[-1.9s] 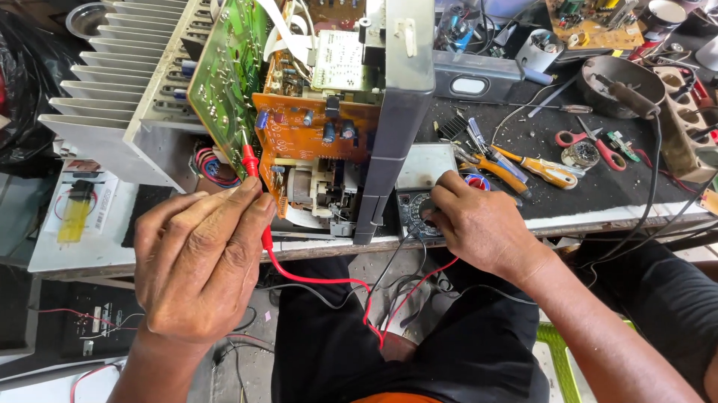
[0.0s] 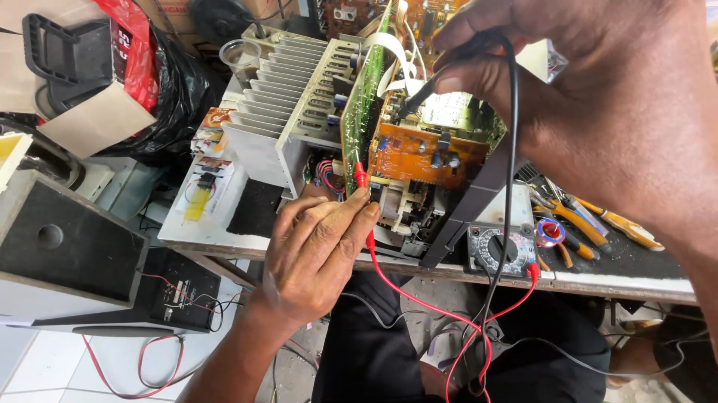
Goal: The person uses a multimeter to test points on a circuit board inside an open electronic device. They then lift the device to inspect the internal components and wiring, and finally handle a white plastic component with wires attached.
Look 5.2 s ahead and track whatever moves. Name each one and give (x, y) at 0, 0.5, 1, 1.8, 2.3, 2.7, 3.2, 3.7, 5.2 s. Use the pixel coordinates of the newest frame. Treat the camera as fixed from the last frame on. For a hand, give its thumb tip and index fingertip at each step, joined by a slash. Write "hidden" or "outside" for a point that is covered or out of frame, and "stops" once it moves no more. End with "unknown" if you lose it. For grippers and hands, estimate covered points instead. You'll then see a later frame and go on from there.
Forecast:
black multimeter probe: (426, 90) (412, 72) (403, 89) (399, 99) (398, 100) (399, 102) (395, 102) stops
right hand: (562, 62)/(575, 67) (412, 53)/(432, 52) (407, 69)/(424, 66) (407, 86)/(429, 88) (403, 86)/(429, 91) (402, 91)/(416, 98) (399, 84)/(409, 94) (404, 85)/(425, 95) (418, 92)/(419, 97)

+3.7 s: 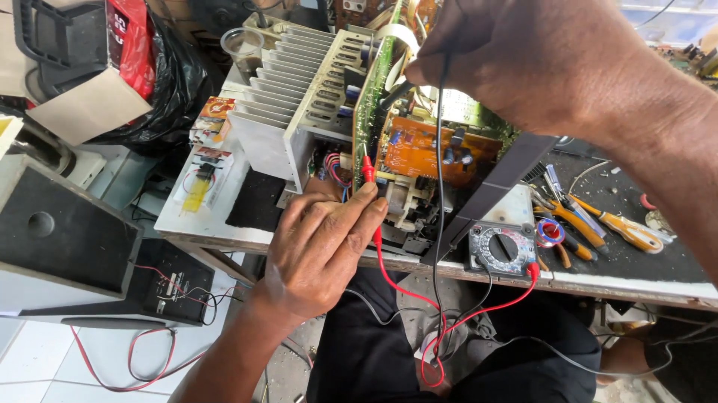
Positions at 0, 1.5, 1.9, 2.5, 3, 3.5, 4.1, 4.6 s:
black multimeter probe: (404, 87) (400, 89) (410, 84) (442, 77) (414, 84) (425, 81) (408, 88) (401, 93)
left hand: (381, 215)/(381, 199) (387, 214)/(380, 201) (376, 216)/(382, 197) (372, 226)/(381, 195) (368, 219)/(377, 197) (366, 223)/(381, 196) (392, 208)/(386, 200) (388, 219)/(390, 202)
right hand: (413, 73)/(433, 84) (426, 81)/(426, 86) (410, 66)/(424, 61) (452, 61)/(459, 52) (422, 66)/(435, 55) (436, 64)/(450, 60) (417, 69)/(418, 60) (405, 74)/(417, 85)

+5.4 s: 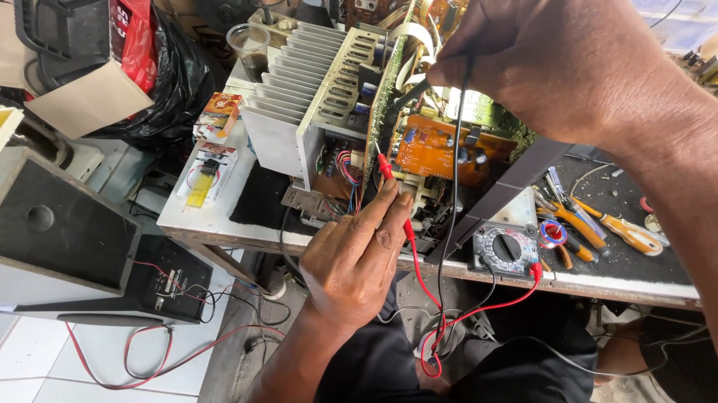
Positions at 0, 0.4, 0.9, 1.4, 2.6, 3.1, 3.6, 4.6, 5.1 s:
black multimeter probe: (422, 86) (421, 87) (420, 88) (420, 86) (437, 82) (478, 64) (470, 68) (414, 92) (417, 90)
left hand: (405, 212)/(408, 198) (402, 216)/(406, 198) (405, 212)/(405, 200) (404, 212)/(407, 199) (388, 217)/(399, 199) (384, 220)/(394, 197) (387, 230)/(400, 199) (407, 228)/(408, 206) (403, 229)/(407, 208)
right hand: (431, 72)/(447, 80) (429, 73)/(450, 81) (429, 72)/(449, 84) (433, 70)/(442, 82) (448, 65)/(461, 58) (490, 49)/(493, 45) (483, 53)/(490, 40) (425, 72)/(436, 82) (426, 76)/(440, 83)

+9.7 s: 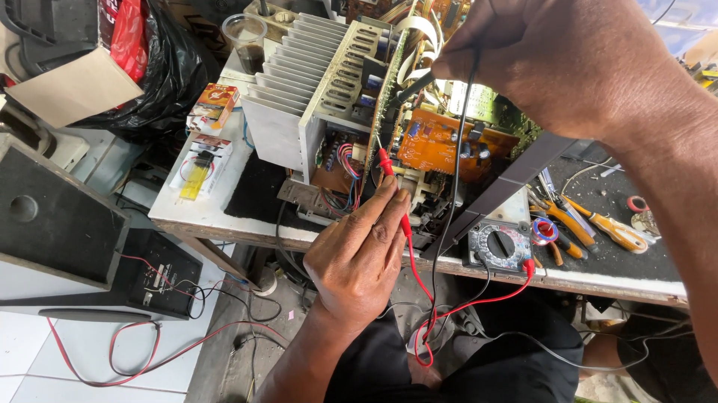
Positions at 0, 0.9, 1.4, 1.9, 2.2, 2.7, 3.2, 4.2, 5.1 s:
left hand: (401, 214)/(406, 198) (401, 225)/(409, 195) (401, 214)/(409, 198) (408, 207)/(413, 197) stops
right hand: (439, 65)/(448, 77) (439, 67)/(449, 76) (432, 65)/(442, 76) (435, 68)/(446, 75) (436, 71)/(452, 74) (439, 73)/(443, 72) (454, 73)/(444, 75) (433, 74)/(447, 71) (431, 72)/(446, 74)

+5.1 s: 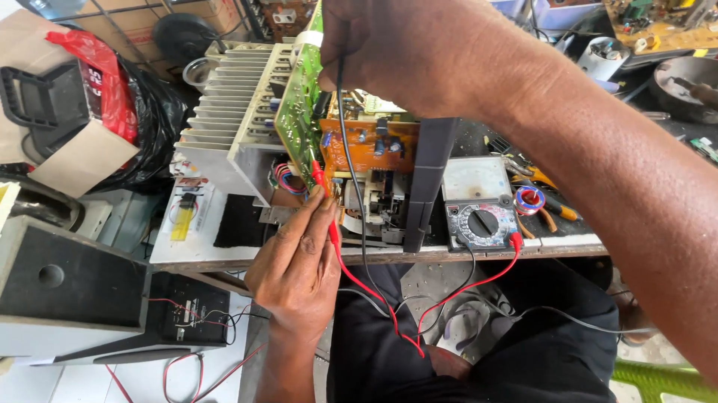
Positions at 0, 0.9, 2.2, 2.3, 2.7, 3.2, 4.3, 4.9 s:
red multimeter probe: (324, 197) (277, 220) (357, 274) (355, 279) (356, 271) (372, 270) (363, 230) (350, 204)
black multimeter probe: (323, 101) (232, 208) (301, 276) (299, 280) (311, 290) (298, 185) (322, 158) (325, 157)
left hand: (336, 211)/(329, 201) (305, 200)/(274, 190) (321, 277)/(328, 277) (322, 278)/(322, 283) (326, 301)/(307, 280) (301, 199)/(296, 196) (321, 164)/(324, 155) (320, 160)/(328, 153)
right hand: (326, 80)/(343, 78) (297, 230)/(243, 181) (329, 289)/(343, 261) (330, 285)/(336, 271) (336, 283)/(337, 270) (363, 275)/(360, 242) (359, 248)/(359, 217) (348, 221)/(345, 192)

